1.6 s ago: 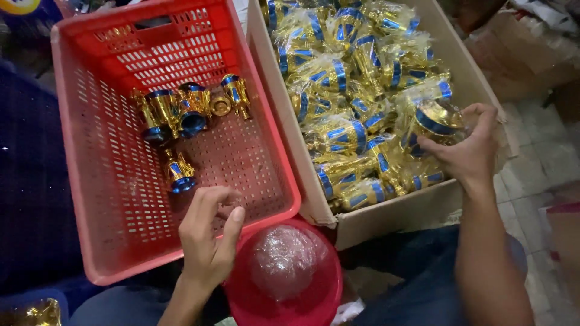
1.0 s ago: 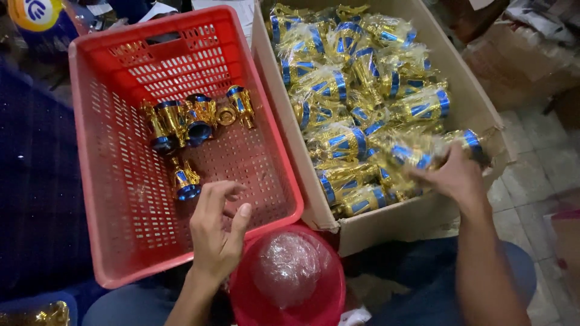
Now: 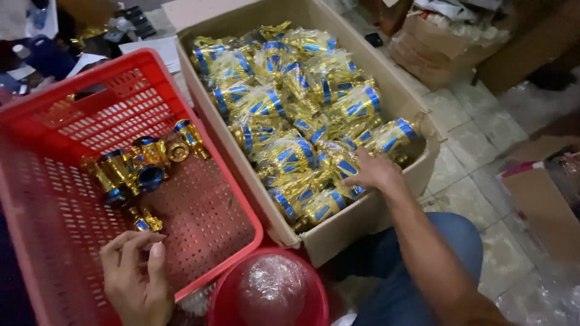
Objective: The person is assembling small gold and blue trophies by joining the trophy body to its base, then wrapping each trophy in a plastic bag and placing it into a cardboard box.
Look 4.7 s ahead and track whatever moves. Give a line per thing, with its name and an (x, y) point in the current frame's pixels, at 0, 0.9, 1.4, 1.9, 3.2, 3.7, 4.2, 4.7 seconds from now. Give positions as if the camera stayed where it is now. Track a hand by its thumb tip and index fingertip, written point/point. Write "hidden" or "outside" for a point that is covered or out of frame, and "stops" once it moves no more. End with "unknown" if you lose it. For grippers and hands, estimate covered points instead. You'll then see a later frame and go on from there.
clear plastic bag: hidden (275, 285) (283, 288) (218, 316) (216, 203) (205, 210) (202, 220) (167, 201)
left hand: (157, 244)/(161, 239) (65, 294)/(84, 284) (68, 295)/(91, 285) (195, 298)/(189, 260) (170, 223)/(179, 223) (131, 237)/(159, 234) (166, 223)/(179, 234) (233, 239)/(201, 233)
right hand: (342, 184)/(361, 149) (293, 271)/(285, 268) (278, 262)/(281, 269) (246, 282)/(257, 277) (261, 165)/(252, 176) (255, 175)/(247, 196) (241, 186)/(262, 207) (220, 183)/(225, 213)

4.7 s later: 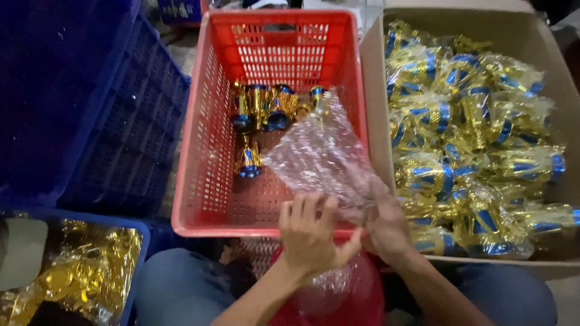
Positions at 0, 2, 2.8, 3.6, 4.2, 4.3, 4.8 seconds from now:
gold and blue trophy cup: (249, 158) (239, 155) (383, 140) (399, 222) (382, 222) (382, 226) (356, 202)
clear plastic bag: (319, 158) (280, 156) (232, 145) (296, 155) (289, 163) (290, 164) (301, 164)
left hand: (360, 225)/(336, 203) (284, 173)/(289, 181) (206, 167)/(190, 158) (346, 212)/(353, 196) (339, 217)/(349, 211) (339, 219)/(345, 216) (324, 190)/(322, 190)
right hand: (372, 170)/(354, 197) (253, 174)/(253, 146) (392, 158)/(396, 110) (402, 227)/(360, 175) (395, 231)/(346, 177) (379, 200)/(337, 181) (419, 157)/(446, 151)

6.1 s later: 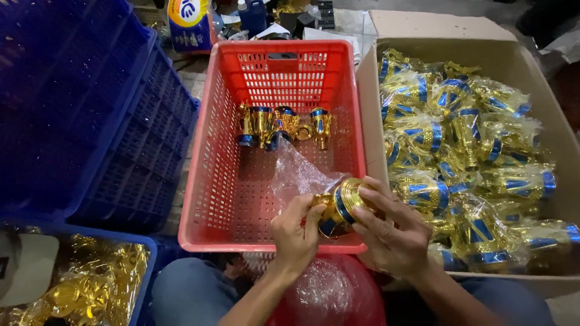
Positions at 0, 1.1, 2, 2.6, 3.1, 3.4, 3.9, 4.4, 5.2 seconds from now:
gold and blue trophy cup: (337, 210) (339, 209) (340, 209) (385, 184) (370, 178) (321, 207) (322, 220) (349, 186) (324, 196)
clear plastic bag: (299, 177) (303, 175) (308, 173) (311, 189) (304, 208) (289, 201) (306, 208) (312, 176) (329, 183)
round gold trophy lid: (355, 201) (361, 205) (352, 195) (425, 186) (402, 174) (329, 205) (323, 216) (361, 182) (325, 186)
left hand: (321, 206)/(320, 201) (321, 208)/(321, 205) (315, 203)/(318, 204) (301, 183)/(298, 172) (341, 219)/(332, 202) (292, 187)/(279, 170) (311, 191)/(317, 184) (328, 201)/(329, 200) (326, 200)/(328, 198)
right hand: (355, 223)/(358, 212) (361, 226)/(366, 200) (340, 240)/(356, 190) (372, 215)/(439, 176) (358, 190)/(409, 171) (312, 236)/(332, 201) (323, 241)/(312, 214) (332, 205)/(370, 176) (324, 208)/(331, 193)

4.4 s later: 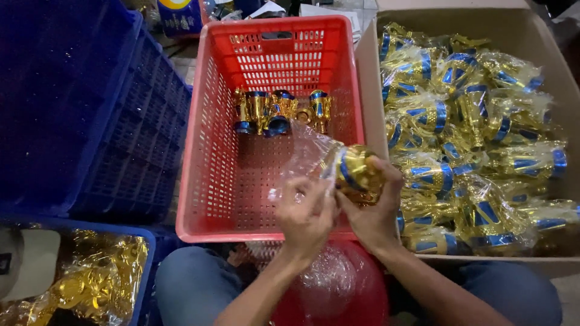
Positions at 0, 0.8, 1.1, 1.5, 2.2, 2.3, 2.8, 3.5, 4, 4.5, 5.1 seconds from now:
gold and blue trophy cup: (349, 172) (323, 182) (338, 170) (321, 181) (310, 181) (311, 182) (338, 188) (353, 223) (332, 262) (335, 257) (329, 244)
clear plastic bag: (310, 163) (327, 169) (354, 173) (336, 178) (325, 178) (327, 182) (339, 184) (347, 215) (332, 259) (335, 255) (331, 258)
round gold trophy lid: (362, 167) (324, 172) (344, 156) (318, 168) (307, 155) (306, 156) (324, 159) (352, 183) (344, 195) (336, 208) (331, 203)
left hand: (327, 188)/(328, 187) (325, 187)/(327, 185) (362, 214)/(372, 209) (358, 206)/(364, 199) (315, 155)/(317, 154) (308, 158)/(308, 155) (287, 188)/(288, 182) (298, 196)/(306, 197) (349, 238)/(350, 219) (336, 219)/(346, 217) (321, 221)/(335, 185)
right hand: (332, 191)/(370, 161) (324, 195)/(330, 180) (340, 176)/(359, 157) (324, 182)/(339, 167) (361, 161)/(379, 164) (370, 157)/(381, 162) (409, 168)/(413, 173) (401, 172)/(372, 180) (345, 218)/(346, 236) (333, 231)/(353, 229) (330, 231)/(322, 232)

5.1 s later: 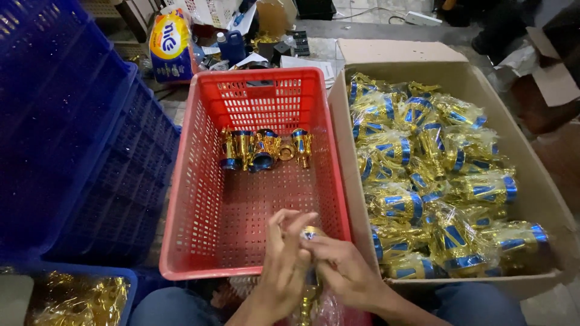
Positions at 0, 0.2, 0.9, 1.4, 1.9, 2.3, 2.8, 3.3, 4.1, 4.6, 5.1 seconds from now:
gold and blue trophy cup: (310, 272) (310, 249) (324, 279) (323, 264) (322, 258) (317, 257) (322, 259) (324, 256) (316, 244) (317, 231) (313, 252)
clear plastic bag: (313, 285) (314, 303) (320, 283) (321, 266) (320, 258) (317, 257) (322, 256) (324, 254) (316, 242) (317, 231) (313, 251)
round gold trophy lid: (311, 232) (313, 233) (319, 236) (322, 220) (318, 218) (313, 218) (310, 219) (320, 217) (312, 206) (304, 201) (323, 216)
left hand: (301, 248)/(313, 215) (312, 250)/(324, 221) (313, 244)/(321, 246) (330, 255)/(322, 245) (314, 235)/(316, 240) (312, 237)/(312, 248) (313, 239)/(312, 240) (316, 236)/(317, 244) (301, 215)/(300, 225) stops
right hand: (311, 259)/(304, 260) (299, 278)/(293, 279) (309, 265)/(324, 279) (319, 246)/(313, 243) (322, 245)/(320, 219) (317, 242)/(309, 229) (317, 253)/(317, 253) (325, 242)/(324, 241) (325, 229)/(326, 253) (330, 238)/(331, 239) (323, 232)/(323, 251)

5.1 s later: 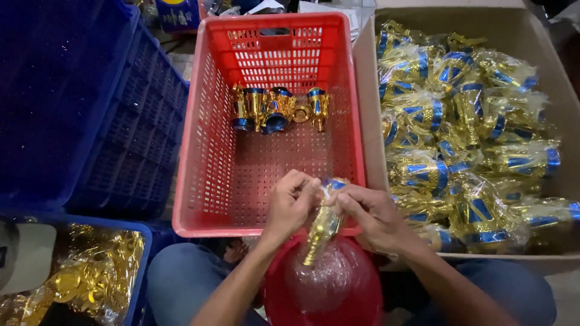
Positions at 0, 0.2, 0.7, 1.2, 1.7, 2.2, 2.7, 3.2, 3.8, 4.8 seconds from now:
gold and blue trophy cup: (325, 219) (328, 213) (330, 216) (329, 222) (334, 219) (334, 218) (338, 217) (335, 206) (342, 203) (332, 197)
clear plastic bag: (325, 217) (328, 213) (330, 216) (329, 222) (334, 219) (334, 218) (338, 214) (335, 206) (342, 203) (330, 197)
round gold trophy lid: (338, 182) (328, 175) (324, 176) (319, 181) (325, 178) (331, 179) (318, 178) (321, 174) (330, 173) (342, 168)
left hand: (316, 181)/(316, 191) (331, 200)/(329, 205) (337, 209)/(339, 201) (330, 199)/(330, 198) (334, 202)/(335, 198) (341, 205)/(341, 200) (332, 198)/(332, 200) (330, 197)/(330, 200) (340, 200)/(340, 202) (304, 182)/(312, 194)
right hand: (338, 199)/(337, 218) (322, 213)/(329, 215) (327, 210)/(326, 204) (331, 208)/(335, 219) (336, 203)/(343, 218) (341, 196)/(343, 214) (338, 196)/(331, 192) (334, 196)/(329, 192) (332, 218)/(342, 212) (346, 207)/(359, 185)

